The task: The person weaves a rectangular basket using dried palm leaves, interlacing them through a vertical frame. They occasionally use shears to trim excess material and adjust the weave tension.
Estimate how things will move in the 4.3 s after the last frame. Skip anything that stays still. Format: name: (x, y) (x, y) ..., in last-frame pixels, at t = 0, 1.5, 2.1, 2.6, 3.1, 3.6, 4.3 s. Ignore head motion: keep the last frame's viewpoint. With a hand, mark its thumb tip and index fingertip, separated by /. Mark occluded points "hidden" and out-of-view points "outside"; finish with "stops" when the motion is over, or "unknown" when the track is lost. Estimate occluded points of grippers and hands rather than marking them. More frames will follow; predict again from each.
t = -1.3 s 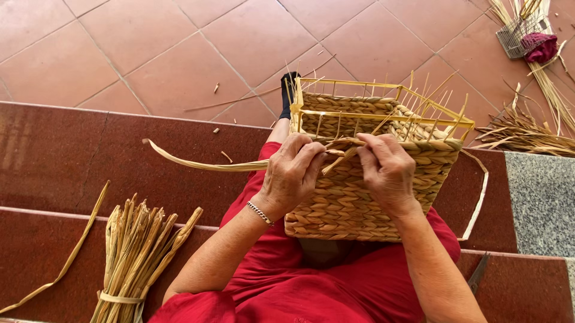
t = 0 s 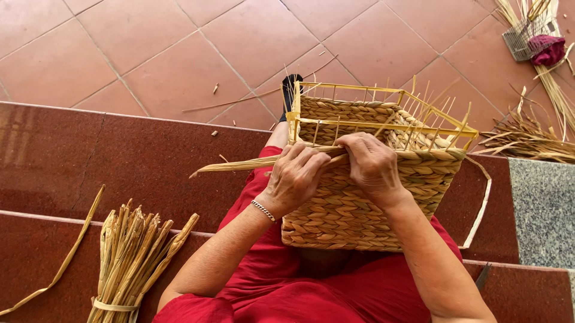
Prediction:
rectangular woven basket with yellow frame: (370, 177) (378, 171) (371, 164) (370, 158) (378, 156) stops
left hand: (324, 163)/(325, 157) (319, 145)/(311, 142) (195, 186)/(195, 183) (207, 198)/(205, 200) (198, 192)/(207, 187) (191, 252)/(179, 239) (162, 226)/(153, 227)
right hand: (347, 143)/(343, 138) (335, 143)/(337, 141) (367, 139)/(366, 140) (359, 137)/(361, 128) (265, 193)/(259, 177) (223, 188)/(220, 179) (221, 219)/(221, 210)

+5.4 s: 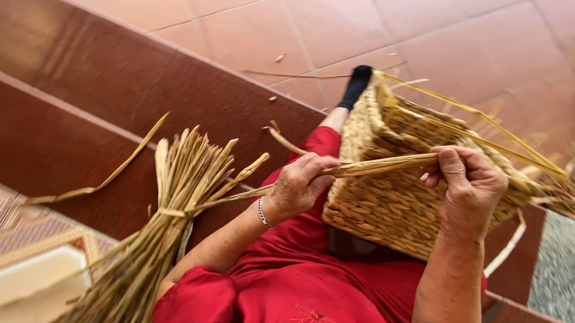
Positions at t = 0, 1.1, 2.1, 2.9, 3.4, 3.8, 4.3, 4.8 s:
rectangular woven basket with yellow frame: (418, 175) (418, 175) (429, 187) stops
long dried palm leaf strip: (301, 178) (320, 187) (353, 137) (348, 143) (333, 129) (333, 155) (332, 171) (335, 169)
left hand: (333, 180)/(335, 158) (302, 186)/(302, 160) (435, 149)/(436, 137) (380, 168)/(386, 154) (410, 125)/(413, 112) (402, 141)/(395, 145) (404, 160)/(414, 152) (389, 132)/(394, 109)
right hand: (447, 149)/(439, 153) (407, 192)/(397, 189) (445, 159)/(452, 158) (445, 137)/(441, 133) (425, 149)/(432, 135) (431, 144)/(433, 137) (421, 138)/(429, 130) (412, 134)/(416, 135)

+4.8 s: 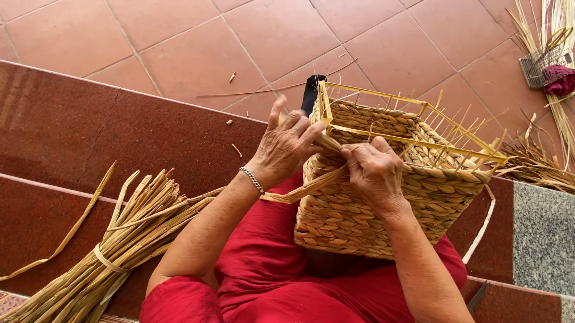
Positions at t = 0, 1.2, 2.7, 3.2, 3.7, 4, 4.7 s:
long dried palm leaf strip: (274, 196) (228, 78) (295, 96) (303, 92) (320, 86) (342, 69) (449, 155)
left hand: (322, 148)/(321, 126) (328, 143)/(331, 133) (343, 124)/(343, 113) (335, 126)/(335, 109) (335, 135)/(347, 125) (333, 129)/(339, 124) (310, 120)/(312, 130)
right hand: (341, 148)/(346, 148) (345, 142)/(355, 127) (354, 142)/(363, 136) (350, 139)/(359, 131) (318, 151)/(342, 147) (325, 156)/(335, 140) outside

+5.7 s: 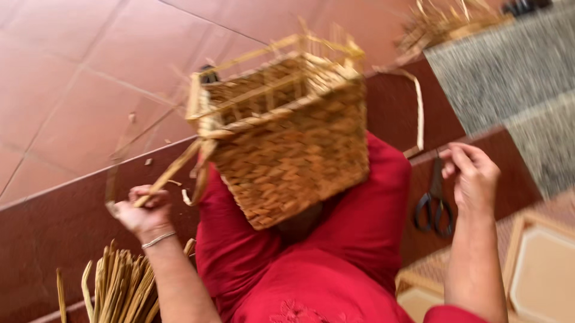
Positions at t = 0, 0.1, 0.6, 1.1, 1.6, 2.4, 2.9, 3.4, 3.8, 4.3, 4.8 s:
rectangular woven basket with yellow frame: (283, 139) (283, 139) (283, 139) (283, 139) (298, 166) (292, 164) (292, 159) (290, 159) (293, 157) (290, 155) (287, 154)
black-handled shears: (434, 197) (434, 197) (424, 213) (437, 173) (372, 149) (345, 138) (357, 161) (333, 147) (339, 157) (298, 158) (275, 158)
long dried palm leaf strip: (153, 191) (128, 197) (142, 199) (151, 193) stops
left hand: (111, 210)/(131, 198) (90, 218)/(109, 197) (108, 212)/(145, 203) (206, 135)/(199, 132) (306, 78)/(302, 82) (304, 81)/(300, 82) (294, 56)/(292, 61) (301, 62)/(299, 66) (292, 75)/(257, 32) (273, 94)/(267, 94) (272, 92)/(267, 93)
right hand: (457, 148)/(452, 145) (445, 156)/(443, 156) (414, 234)/(428, 226) (426, 187)/(433, 170) (360, 171)/(375, 135) (335, 156)/(358, 131) (351, 182)/(366, 149) (330, 166)/(347, 140) (346, 177)/(359, 143) (321, 172)/(333, 143) (315, 168)/(335, 139)

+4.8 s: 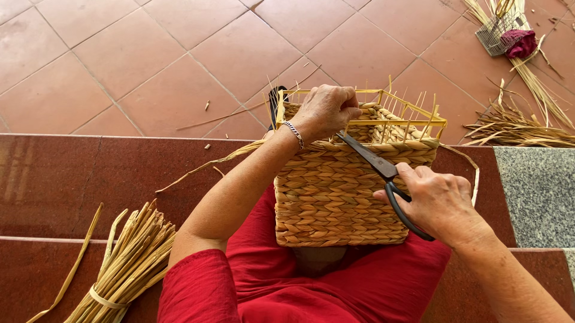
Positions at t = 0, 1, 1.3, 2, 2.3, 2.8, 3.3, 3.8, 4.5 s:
black-handled shears: (385, 170) (409, 187) (444, 207) (460, 293) (468, 280) stops
left hand: (358, 111)/(352, 110) (313, 122)/(307, 115) (294, 123)/(295, 114) (269, 142)/(271, 137) (285, 145)/(283, 140) (351, 165)/(366, 143) (350, 164)/(370, 143) (323, 155)/(333, 136) (320, 166)/(337, 145)
right hand: (376, 195)/(404, 174) (402, 209)/(425, 181) (431, 216)/(455, 202) (442, 293)/(466, 296) (456, 270)/(471, 267) (390, 157)/(389, 143) (390, 161)/(379, 144) (374, 166)/(370, 150) (356, 168)/(342, 148)

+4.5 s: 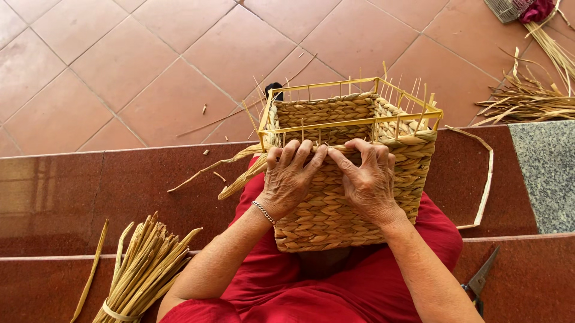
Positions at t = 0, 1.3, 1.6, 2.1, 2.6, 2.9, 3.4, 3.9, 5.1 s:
rectangular woven basket with yellow frame: (346, 169) (343, 167) (344, 168) (333, 172) (328, 164) (328, 164) (321, 170) (322, 166) (350, 169)
long dried palm leaf strip: (220, 161) (220, 161) (220, 161) (208, 167) (205, 189) (205, 194) (199, 197) (203, 197) (340, 197)
left hand: (310, 167)/(323, 145) (308, 169)/(316, 146) (308, 169)/(317, 146) (259, 151)/(259, 138) (252, 156)/(247, 162) (274, 176)/(267, 175) (254, 166)/(251, 153) (256, 149)/(254, 147) (286, 178)/(285, 161)
right hand: (346, 167)/(328, 149) (342, 165)/(327, 148) (344, 159)/(330, 141) (281, 167)/(275, 156) (268, 149)/(269, 147) (268, 150)/(269, 150) (267, 154)/(271, 151) (272, 153)/(275, 150) (453, 131)/(461, 125)

